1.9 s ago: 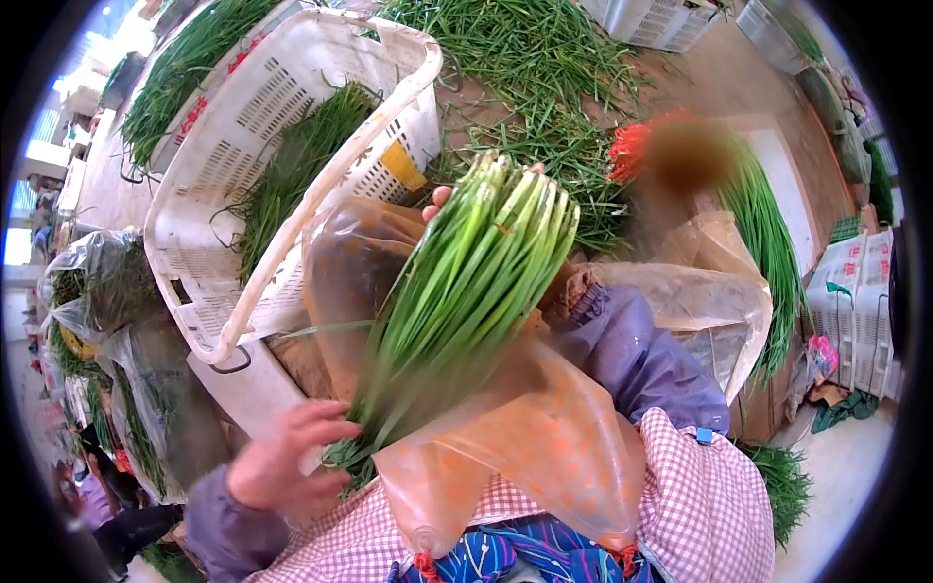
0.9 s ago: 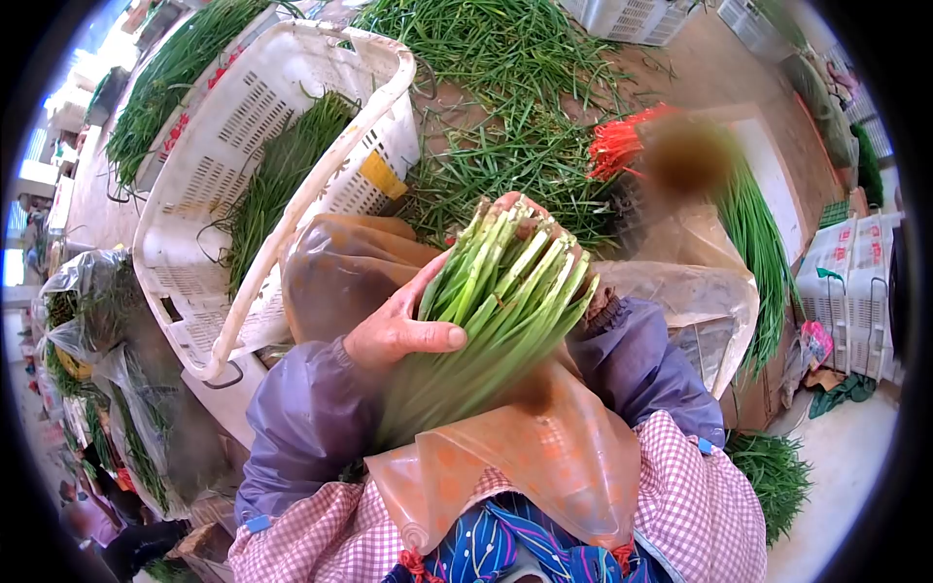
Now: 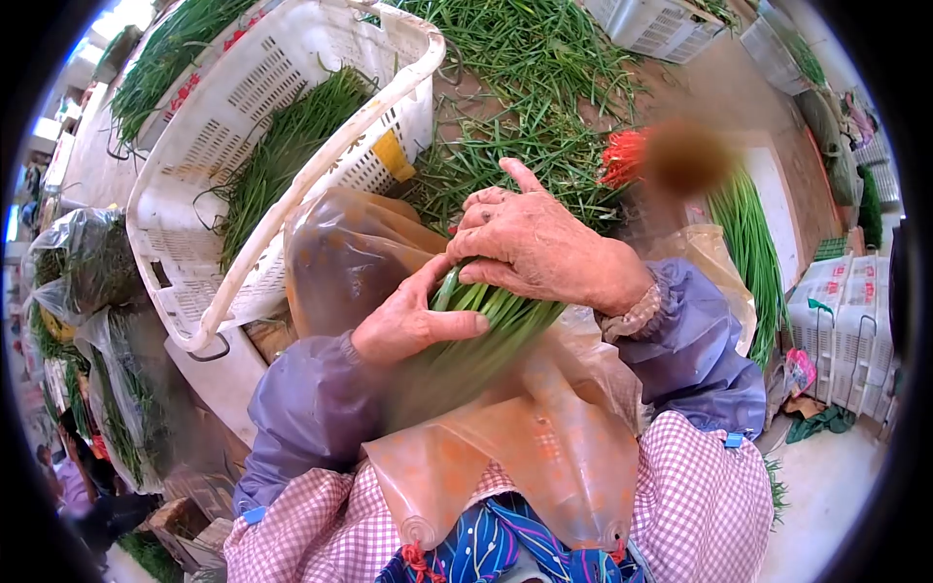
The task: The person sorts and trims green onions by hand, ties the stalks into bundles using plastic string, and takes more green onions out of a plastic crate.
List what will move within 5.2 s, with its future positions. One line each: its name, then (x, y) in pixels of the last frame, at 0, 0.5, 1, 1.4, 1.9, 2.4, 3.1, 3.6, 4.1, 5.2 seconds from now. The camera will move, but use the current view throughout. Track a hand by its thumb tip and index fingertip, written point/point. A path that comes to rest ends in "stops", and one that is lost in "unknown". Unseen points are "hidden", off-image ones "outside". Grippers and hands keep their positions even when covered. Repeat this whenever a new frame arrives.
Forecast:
bunch of green onions: (481, 321) (475, 315) (499, 315) (491, 308) (457, 308) (470, 313) (429, 334) (490, 335) (471, 309) (463, 317)
left hand: (489, 321)/(483, 254) (483, 327)/(491, 264) (487, 337)/(485, 269) (467, 326)/(466, 252) (470, 315)/(470, 249) (465, 367)/(470, 282) (354, 451)/(355, 393) (470, 391)/(496, 290) (455, 356)/(482, 303) (441, 318)/(469, 272)
right hand: (470, 277)/(463, 255) (464, 231)/(467, 226) (645, 102)/(636, 105) (609, 242)/(563, 217) (467, 201)/(465, 162) (487, 218)/(477, 181) (463, 245)/(450, 215) (512, 250)/(493, 215) (675, 111)/(641, 109) (546, 234)/(539, 218)

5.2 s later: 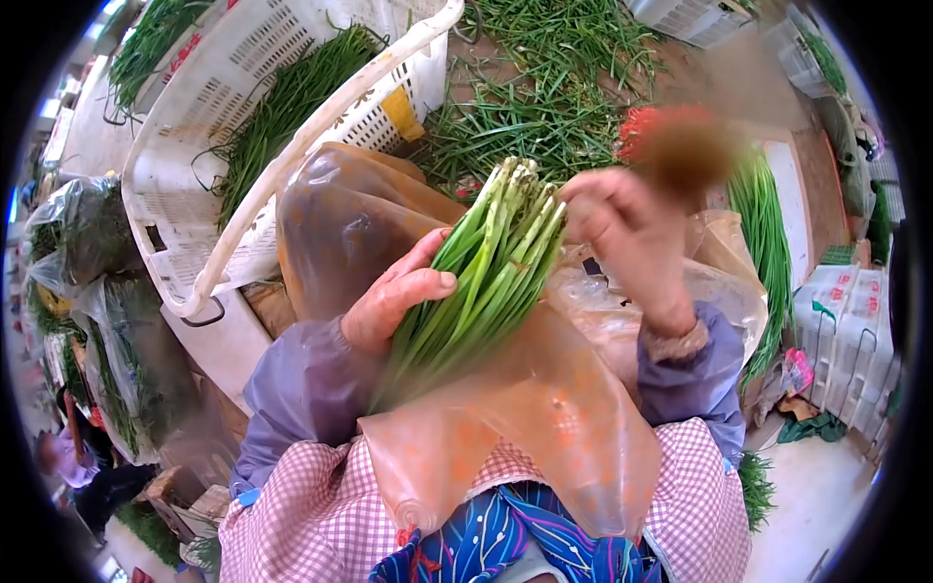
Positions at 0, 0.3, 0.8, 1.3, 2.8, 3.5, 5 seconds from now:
bunch of green onions: (474, 284) (471, 287) (473, 278) (471, 286) (460, 295) (445, 311) (474, 296)
left hand: (451, 284)/(482, 236) (440, 275)/(469, 230) (425, 274)/(454, 257) (461, 298)/(473, 228) (420, 282)/(444, 265) (436, 303)/(452, 260) (444, 277)/(477, 231)
right hand: (570, 200)/(564, 182) (508, 279)/(514, 266) (600, 196)/(600, 176) (476, 231)/(481, 218) (497, 253)/(503, 229) (491, 299)/(486, 287) (493, 171)/(495, 184)

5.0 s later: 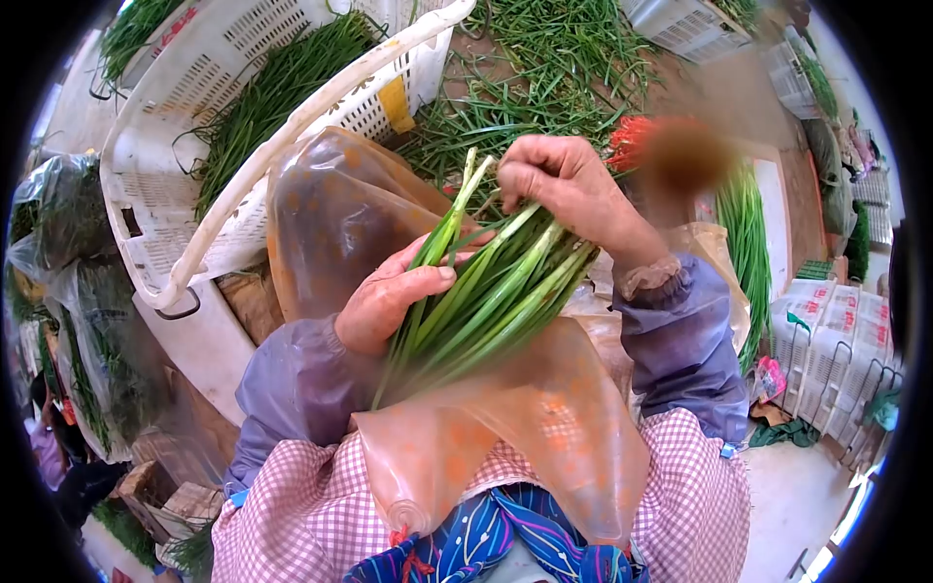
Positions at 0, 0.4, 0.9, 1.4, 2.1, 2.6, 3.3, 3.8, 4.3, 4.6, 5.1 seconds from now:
bunch of green onions: (478, 299) (482, 299) (497, 289) (501, 282) (503, 273) (488, 264) (609, 207) (690, 152) (618, 227) (705, 156) (809, 269)
left hand: (452, 278)/(482, 232) (450, 270)/(482, 234) (464, 281)/(477, 219) (490, 254)/(507, 238) (496, 257)/(502, 212) (499, 298)/(487, 208) (528, 294)/(555, 185) (575, 147)/(565, 47) (612, 210)/(611, 128) (737, 158)/(716, 80) (848, 244)/(824, 189)
right hand: (505, 171)/(506, 185) (502, 227)/(498, 228) (638, 161)/(601, 151) (579, 161)/(565, 158) (635, 202)/(564, 174) (589, 213)/(561, 175) (776, 100)/(754, 57) (765, 94)/(774, 75) (677, 110)/(709, 82) (636, 252)/(721, 178) (796, 308)/(788, 265)

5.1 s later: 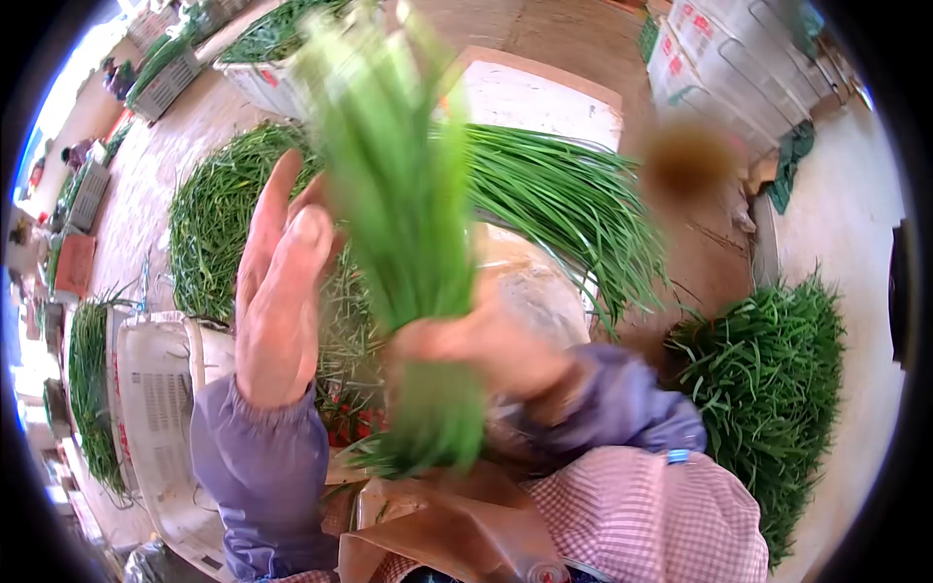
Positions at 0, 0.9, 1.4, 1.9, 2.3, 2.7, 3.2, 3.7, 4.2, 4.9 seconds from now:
large bundle of trimmed green onions: (551, 192) (498, 190) (498, 182) (483, 197) (484, 202) (479, 208) (492, 211) (483, 208) stops
red plastic string: (394, 245) (394, 245) (394, 245) (394, 245) (394, 245) (394, 245) (394, 245) (394, 245) (401, 270) (412, 261)
left hand: (303, 205)/(305, 165) (435, 220)/(425, 212) (427, 172)/(405, 144) (421, 163)/(407, 153) (401, 156)/(396, 157) (359, 157)/(350, 144) (440, 160)/(422, 159) (312, 214)/(299, 204) (385, 258)/(382, 260) (423, 283)/(423, 283)
right hand: (406, 333)/(391, 273) (515, 185)/(508, 134) (485, 151)/(492, 114) (474, 162)/(481, 145) (477, 165)/(484, 147) (477, 162)/(479, 154) (477, 162)/(477, 161) (477, 130)/(482, 149) (442, 136)/(457, 139) (506, 144)/(512, 144)

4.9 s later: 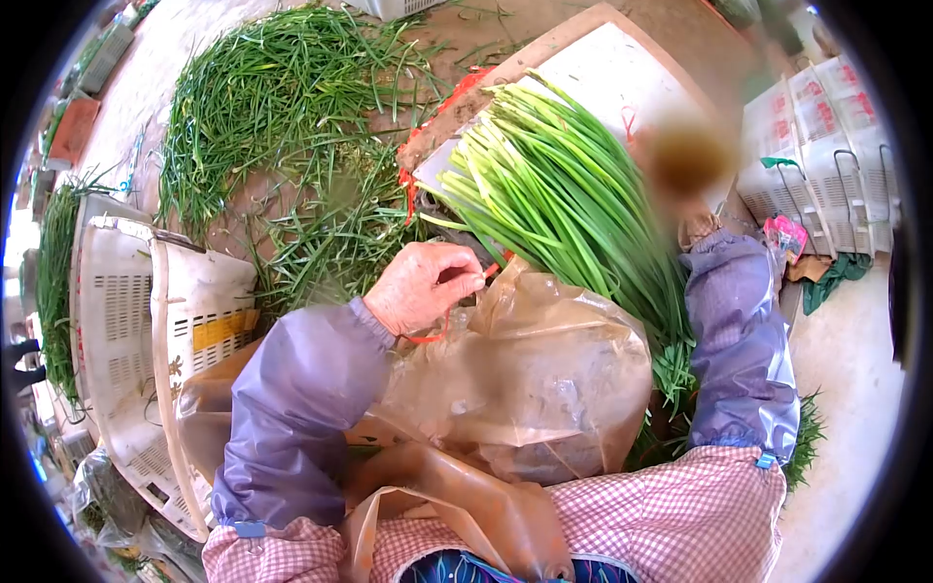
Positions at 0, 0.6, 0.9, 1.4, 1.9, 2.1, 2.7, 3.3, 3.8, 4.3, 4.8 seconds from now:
large bundle of trimmed green onions: (561, 204) (561, 204) (561, 204) (561, 204) (576, 200) (610, 192) (620, 208) stops
red plastic string: (487, 273) (551, 286) (620, 174) (674, 147) (596, 192) (611, 139) (531, 196) hidden hidden hidden hidden
white plastic crate with yellow label: (157, 350) (157, 350) (157, 350) (157, 350) (157, 350) (157, 350) (157, 350) (157, 350) (137, 414) (162, 444) (171, 454)
left hand: (478, 285)/(476, 283) (523, 249)/(526, 232) (572, 209)/(556, 206) (611, 169)/(596, 182) (560, 212)/(546, 221) (593, 169)/(579, 174) (529, 209)/(517, 213) (382, 291)/(394, 261) (133, 455)/(130, 450) (134, 476)/(128, 471) (131, 483)/(129, 480)
right hand: (635, 148)/(638, 150) (626, 134)/(625, 133) (624, 143)/(623, 141) (623, 146)/(621, 148) (610, 141)/(613, 138) (641, 120)/(644, 116) (620, 126)/(621, 132) (644, 73)/(646, 65) (130, 324)/(130, 321) (202, 433)/(184, 430) (200, 422)/(180, 435)

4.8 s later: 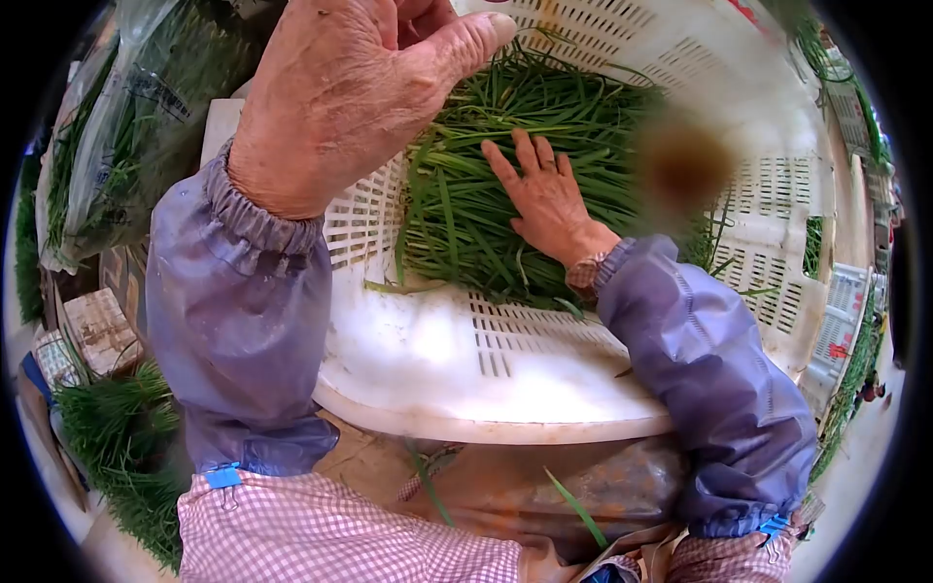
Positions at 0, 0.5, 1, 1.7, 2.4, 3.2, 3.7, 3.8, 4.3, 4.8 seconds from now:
white plastic crate with yellow label: (554, 226) (568, 215) (656, 180) stops
bunch of untrimmed green onions: hidden (517, 174) (683, 181) (672, 190) (728, 220) (852, 447) (680, 565) (670, 566) (684, 570) (623, 475)
left hand: (510, 25)/(502, 3) (489, 42)/(489, 17) (509, 204)/(486, 134) (698, 137)/(697, 133) (728, 273)/(738, 201) unknown
right hand: (526, 208)/(492, 144) (559, 184)/(552, 135) (697, 200)/(692, 161) (713, 266)/(710, 240) (713, 206)/(744, 145) unknown

